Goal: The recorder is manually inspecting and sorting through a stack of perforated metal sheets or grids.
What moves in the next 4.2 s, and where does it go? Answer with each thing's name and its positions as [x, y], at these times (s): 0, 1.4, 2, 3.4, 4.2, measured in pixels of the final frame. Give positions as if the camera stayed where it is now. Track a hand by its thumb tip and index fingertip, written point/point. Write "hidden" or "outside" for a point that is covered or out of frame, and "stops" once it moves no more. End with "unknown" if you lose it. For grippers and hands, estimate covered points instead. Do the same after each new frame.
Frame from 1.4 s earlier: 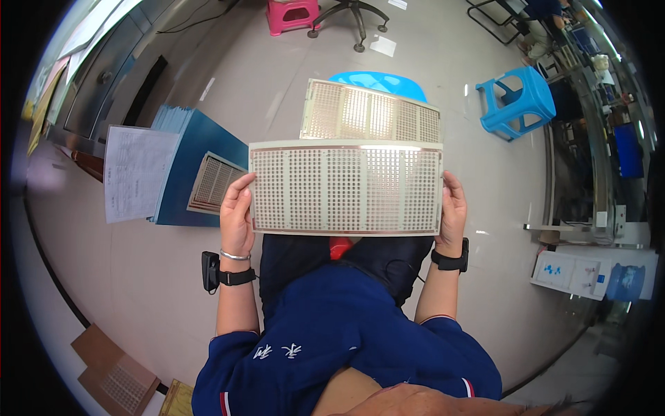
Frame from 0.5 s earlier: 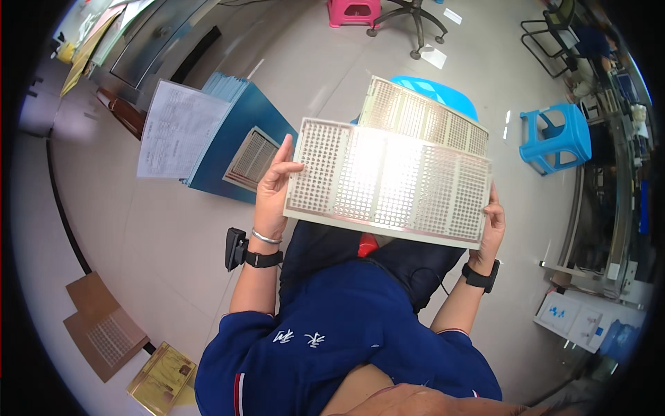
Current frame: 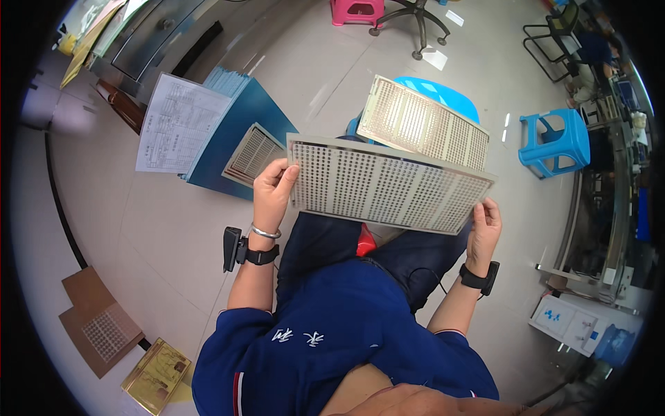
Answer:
perforated copper-patterned sheet: [387, 186] [384, 179] [340, 185] [256, 158] [256, 158]
perforated copper-patterned sheet: [425, 124] [425, 124] [425, 124] [425, 130] [409, 163]
left hand: [297, 169]/[300, 164] [298, 173]/[297, 164] [283, 188]/[303, 175] [333, 109]/[339, 102] [324, 156]/[325, 143]
right hand: [478, 206]/[479, 199] [485, 218]/[482, 229] [409, 189]/[401, 180] [441, 187]/[449, 168] [474, 208]/[473, 196]

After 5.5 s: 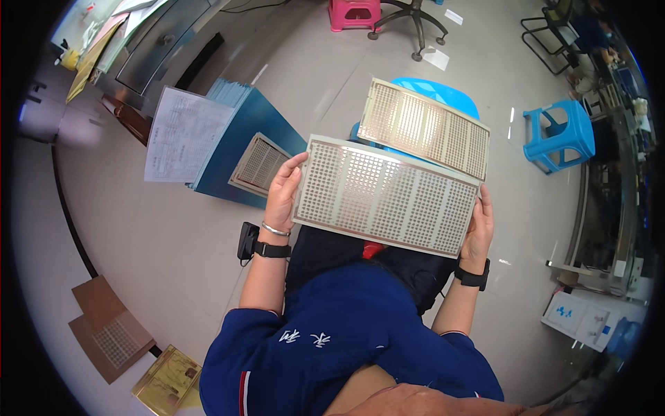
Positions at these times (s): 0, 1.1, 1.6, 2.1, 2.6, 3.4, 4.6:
perforated copper-patterned sheet: [388, 197] [298, 175] [268, 171] [260, 167] stops
perforated copper-patterned sheet: [426, 128] [426, 128] [426, 128] [425, 124] [406, 138] [398, 203] [393, 191]
left hand: [297, 169]/[306, 156] [283, 196]/[287, 189] [271, 200]/[278, 196] [328, 129]/[334, 123] [334, 146]/[342, 138] [313, 180]/[314, 173] [299, 176]/[299, 152]
right hand: [478, 203]/[479, 185] [394, 181]/[398, 160] [462, 188]/[467, 173] [466, 178]/[479, 161] [474, 194]/[481, 182] [478, 204]/[480, 197] [483, 205]/[482, 185]

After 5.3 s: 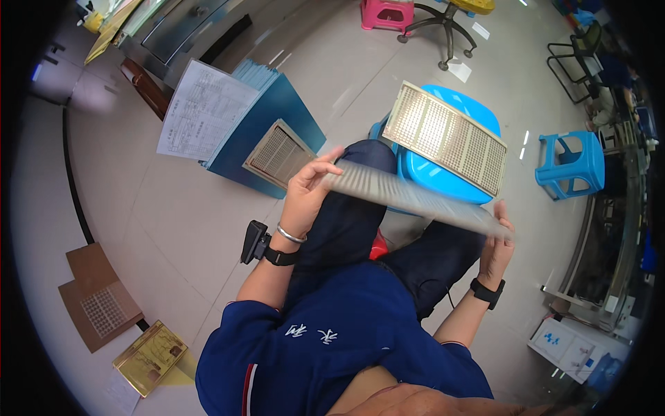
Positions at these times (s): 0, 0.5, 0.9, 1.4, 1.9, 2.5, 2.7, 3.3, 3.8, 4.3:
perforated copper-patterned sheet: [416, 198] [415, 192] [420, 193] [364, 173] [281, 156] stops
perforated copper-patterned sheet: [447, 138] [447, 138] [447, 138] [447, 138] [447, 138] [447, 138] [447, 133] [449, 144] [437, 167] [425, 207]
left hand: [335, 177]/[339, 166] [328, 177]/[330, 173] [313, 177]/[313, 168] [321, 193]/[333, 182] [294, 185]/[299, 182] [309, 155]/[313, 151] [356, 116]/[359, 110] [374, 136]/[381, 125] [337, 161]/[344, 148] [337, 174]/[342, 161]
right hand: [500, 225]/[500, 216] [499, 232]/[502, 218] [497, 230]/[499, 210] [417, 197]/[410, 186] [430, 193]/[431, 174] [501, 194]/[514, 185] [482, 192]/[495, 180] [494, 204]/[503, 194] [498, 221]/[498, 210] [498, 223]/[502, 211]

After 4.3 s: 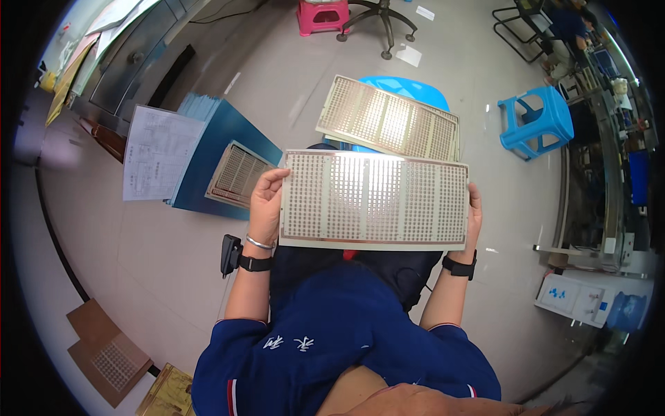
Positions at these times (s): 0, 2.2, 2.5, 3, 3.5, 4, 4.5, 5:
perforated copper-patterned sheet: [374, 200] [252, 184] [248, 183] [236, 182] stops
perforated copper-patterned sheet: [391, 121] [391, 121] [391, 121] [390, 121] [379, 146] [387, 145] [381, 161] [378, 201]
left hand: [287, 186]/[289, 172] [249, 214]/[260, 204] [249, 217]/[257, 211] [319, 117]/[323, 112] [308, 152]/[306, 142] [308, 153]/[311, 140] [282, 171]/[285, 156] [283, 173]/[283, 170]
right hand: [463, 197]/[464, 184] [426, 187]/[429, 168] [450, 171]/[456, 157] [434, 181]/[443, 162] [448, 190]/[455, 176] [462, 193]/[465, 182] [465, 199]/[461, 185] [468, 199]/[472, 194]

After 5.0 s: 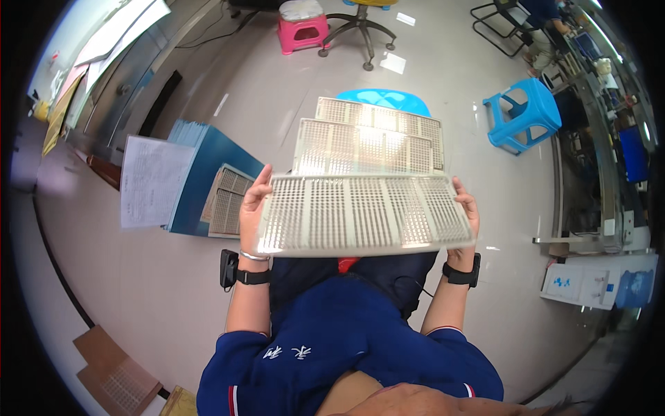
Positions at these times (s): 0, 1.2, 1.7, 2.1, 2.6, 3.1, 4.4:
perforated copper-patterned sheet: [364, 213] [345, 215] [267, 205] [233, 204] [226, 204] stops
perforated copper-patterned sheet: [364, 149] [364, 149] [364, 149] [364, 149] [366, 156] [367, 158] [353, 209]
left hand: [272, 193]/[271, 191] [254, 198]/[259, 180] [268, 221]/[269, 210] [250, 219]/[256, 211] [249, 220]/[254, 216] [301, 167]/[305, 157] [256, 199]/[262, 185]
right hand: [456, 203]/[459, 197] [430, 203]/[418, 194] [329, 228]/[321, 206] [363, 217]/[360, 195] [428, 187]/[430, 173] [441, 191]/[447, 178] [443, 204]/[444, 189]

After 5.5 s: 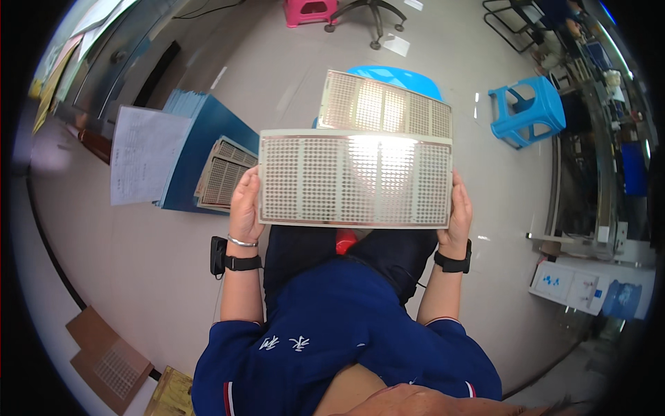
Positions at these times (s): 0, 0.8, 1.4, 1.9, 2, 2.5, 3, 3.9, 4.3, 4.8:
perforated copper-patterned sheet: [355, 179] [347, 179] [330, 189] [284, 183] [275, 182] [236, 180] [226, 181] stops
perforated copper-patterned sheet: [387, 108] [387, 108] [387, 108] [387, 108] [387, 108] [387, 108] [384, 112] [386, 150] [377, 197] [368, 200]
left hand: [255, 177]/[267, 166] [258, 180]/[254, 173] [242, 184]/[239, 167] [268, 203]/[269, 191] [261, 201]/[265, 195] [231, 210]/[243, 201] [306, 111]/[309, 104] [293, 161]/[299, 146] [293, 174]/[293, 164] [272, 180]/[269, 165]
right hand: [459, 184]/[448, 168] [443, 195]/[445, 193] [441, 185]/[430, 166] [337, 188]/[333, 166] [347, 182]/[346, 158] [444, 167]/[449, 154] [436, 163]/[449, 149] [463, 190]/[459, 179] [462, 192]/[464, 188] [451, 191]/[460, 175]

